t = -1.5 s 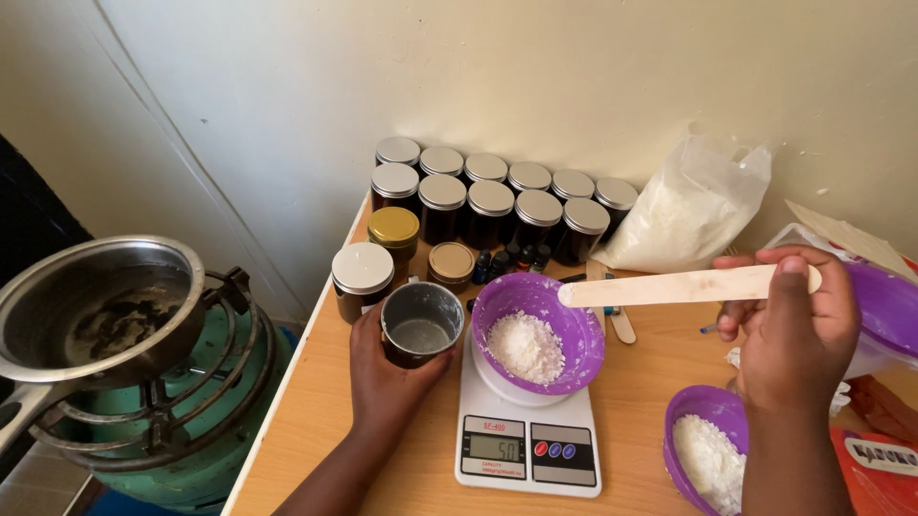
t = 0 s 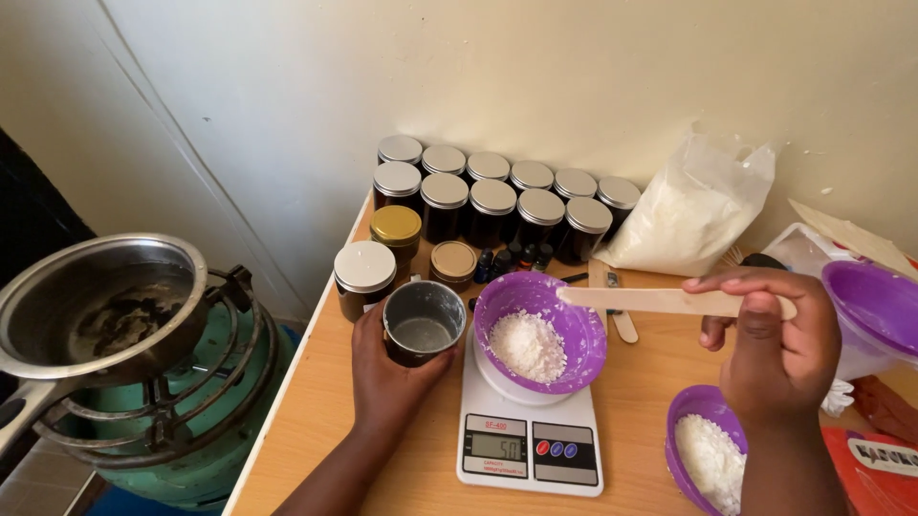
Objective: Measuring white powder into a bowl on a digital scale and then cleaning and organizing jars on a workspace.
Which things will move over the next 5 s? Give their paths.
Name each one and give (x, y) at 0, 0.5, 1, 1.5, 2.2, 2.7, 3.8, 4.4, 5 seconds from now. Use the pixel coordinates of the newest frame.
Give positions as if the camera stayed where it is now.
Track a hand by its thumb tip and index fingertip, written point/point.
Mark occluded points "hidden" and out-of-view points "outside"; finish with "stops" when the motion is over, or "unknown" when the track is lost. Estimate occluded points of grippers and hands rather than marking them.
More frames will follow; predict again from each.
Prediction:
large wooden craft stick: (674, 301) (671, 304) (658, 306) (686, 280) (760, 163) stops
metal mug: (423, 322) (424, 322) (423, 321) (422, 321) (423, 323) (422, 325) (527, 403) (706, 304) (704, 294)
left hand: (451, 351)/(397, 295) (452, 352)/(398, 295) (452, 349)/(395, 295) (449, 352)/(395, 295) (453, 351)/(398, 294) (451, 354)/(396, 293) (474, 506)/(419, 341) (459, 379)/(418, 313) (425, 355)/(429, 328)
right hand: (760, 298)/(741, 294) (755, 293)/(737, 295) (730, 297)/(711, 297) (800, 253)/(781, 257) (816, 144)/(800, 133) (808, 158)/(866, 136) (559, 359)/(538, 354) (754, 305)/(744, 313) (735, 342)/(723, 354)

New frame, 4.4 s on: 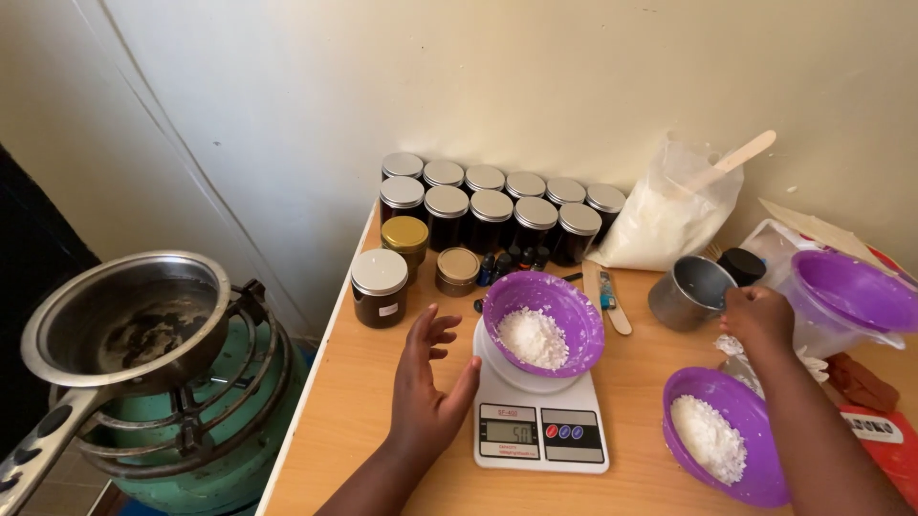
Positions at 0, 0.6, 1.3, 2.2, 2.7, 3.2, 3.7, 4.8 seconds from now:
purple bowl of white flakes: (723, 434) (723, 434) (686, 383) (707, 357) (713, 352) stops
white digital scale: (539, 406) (539, 406) (539, 406) (539, 406) (561, 408) (586, 408) (608, 400) (617, 393)
powder-dusted purple bowl of white powder: (542, 324) (542, 324) (542, 324) (542, 324) (569, 326) (595, 327) (616, 321) (621, 318)
left hand: (474, 364)/(434, 306) (438, 349)/(440, 325) (492, 392)/(484, 351) (491, 396)/(472, 344) (508, 399)/(494, 351) (532, 400)/(516, 352) (557, 392)/(540, 348) (412, 312)/(349, 279)
right hand: (733, 292)/(725, 301) (717, 323)/(708, 335) (729, 391)/(723, 383) (740, 383)/(736, 370) (636, 408)/(626, 395) (647, 411)/(637, 395) (669, 408)/(660, 390) (537, 399)/(556, 431)

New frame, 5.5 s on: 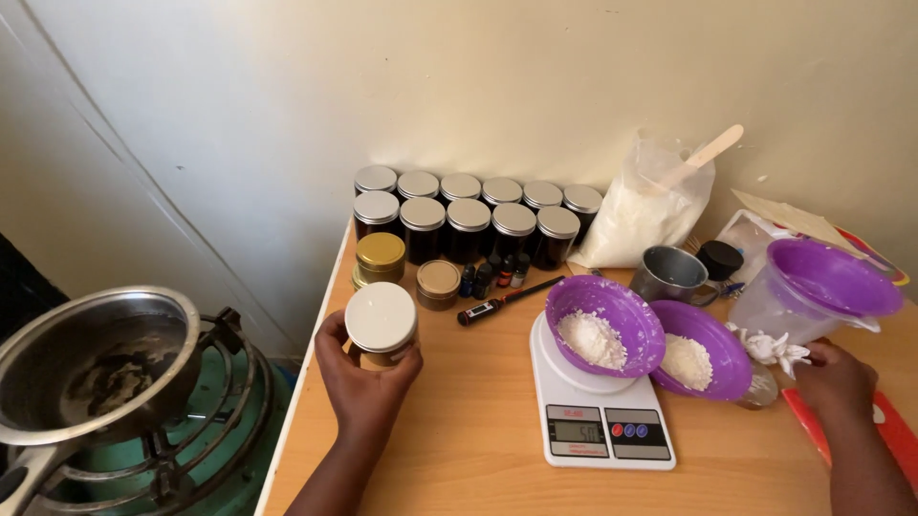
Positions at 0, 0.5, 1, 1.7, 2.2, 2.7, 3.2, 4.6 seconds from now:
dark labelled jar with silver lid: (382, 328) (425, 347) (429, 342) (439, 345) (357, 313) (275, 310) (297, 311) (357, 310)
crumpled white tissue: (789, 354) (839, 361) (513, 345) (464, 319) (476, 343) (436, 406) (399, 423) (467, 418)
left hand: (415, 349)/(353, 316) (444, 375)/(401, 319) (441, 379)/(413, 310) (436, 385)/(424, 310) (384, 342)/(332, 296) (317, 311)/(249, 305) (337, 317)/(276, 303) (386, 330)/(326, 300)
right hand: (800, 362)/(799, 349) (840, 368)/(856, 397) (514, 350)/(509, 324) (481, 333)/(473, 309) (496, 348)/(473, 338) (464, 401)/(429, 410) (432, 409)/(404, 429) (497, 441)/(463, 423)

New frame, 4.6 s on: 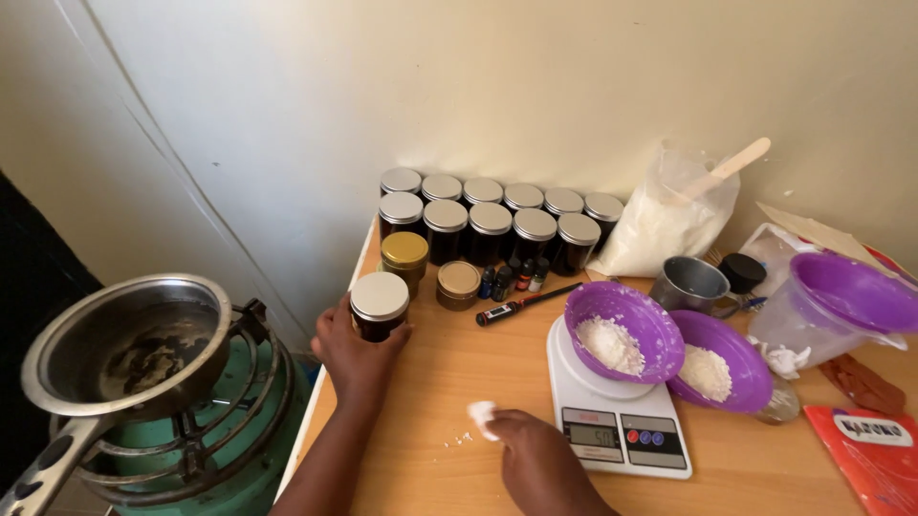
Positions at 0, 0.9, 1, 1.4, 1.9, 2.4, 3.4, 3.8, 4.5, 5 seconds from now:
dark labelled jar with silver lid: (380, 307) (393, 309) (393, 309) (393, 309) (393, 309) (393, 309) (393, 309) (393, 309) (350, 291) (315, 290)
crumpled white tissue: (483, 417) (543, 404) (522, 401) (491, 370) (609, 344) (673, 388) hidden hidden hidden hidden
rust-orange cloth: (862, 386) (862, 386) (862, 386) (862, 386) (867, 374) outside outside (605, 380) (403, 338) (396, 392)
left hand: (407, 327)/(350, 296) (561, 413)/(557, 391) (536, 405)/(536, 389) (492, 370)/(502, 356) (597, 332)/(608, 333) (684, 396)/(677, 371) (686, 382)/(696, 349) (417, 318)/(335, 299) (391, 318)/(330, 295) (357, 310)/(284, 291)
right hand: (512, 441)/(479, 422) (587, 401)/(582, 388) (666, 381)/(666, 374) (883, 381)/(889, 379) (869, 378)/(882, 386) outside outside (603, 383)/(611, 346) (406, 351)/(399, 337) (413, 397)/(394, 409)

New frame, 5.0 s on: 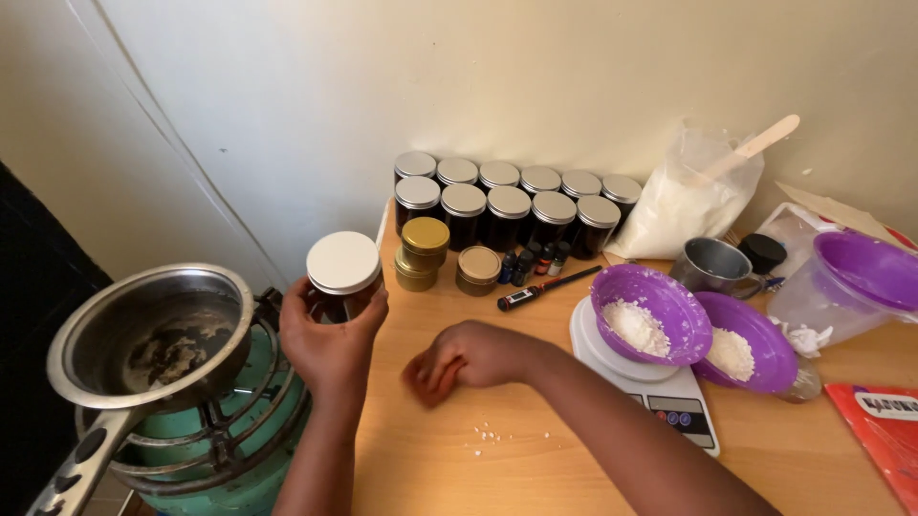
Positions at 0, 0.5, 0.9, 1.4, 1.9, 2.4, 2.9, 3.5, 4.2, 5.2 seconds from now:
dark labelled jar with silver lid: (344, 278) (328, 274) (389, 296) (417, 297) (420, 301) (420, 301) (420, 301) (418, 299) (325, 281) (411, 306)
rust-orange cloth: (430, 378) (368, 394) (477, 370) (528, 341) (504, 331) (507, 349) (520, 339) (485, 346) hidden (522, 376)
left hand: (387, 297)/(312, 279) (367, 290)/(300, 277) (418, 323)/(363, 297) (436, 325)/(378, 284) (504, 349)/(507, 332) (483, 334)/(494, 332) (433, 320)/(438, 303) (453, 326)/(390, 287) (369, 291)/(291, 281) (437, 329)/(384, 295)
right hand: (444, 383)/(426, 395) (381, 409)/(361, 418) (505, 374)/(467, 380) (538, 348)/(525, 303) (513, 327)/(502, 320) (526, 320)/(526, 330) (531, 352)/(523, 342) (467, 335)/(464, 322) (465, 322)/(462, 311) (557, 383)/(517, 374)

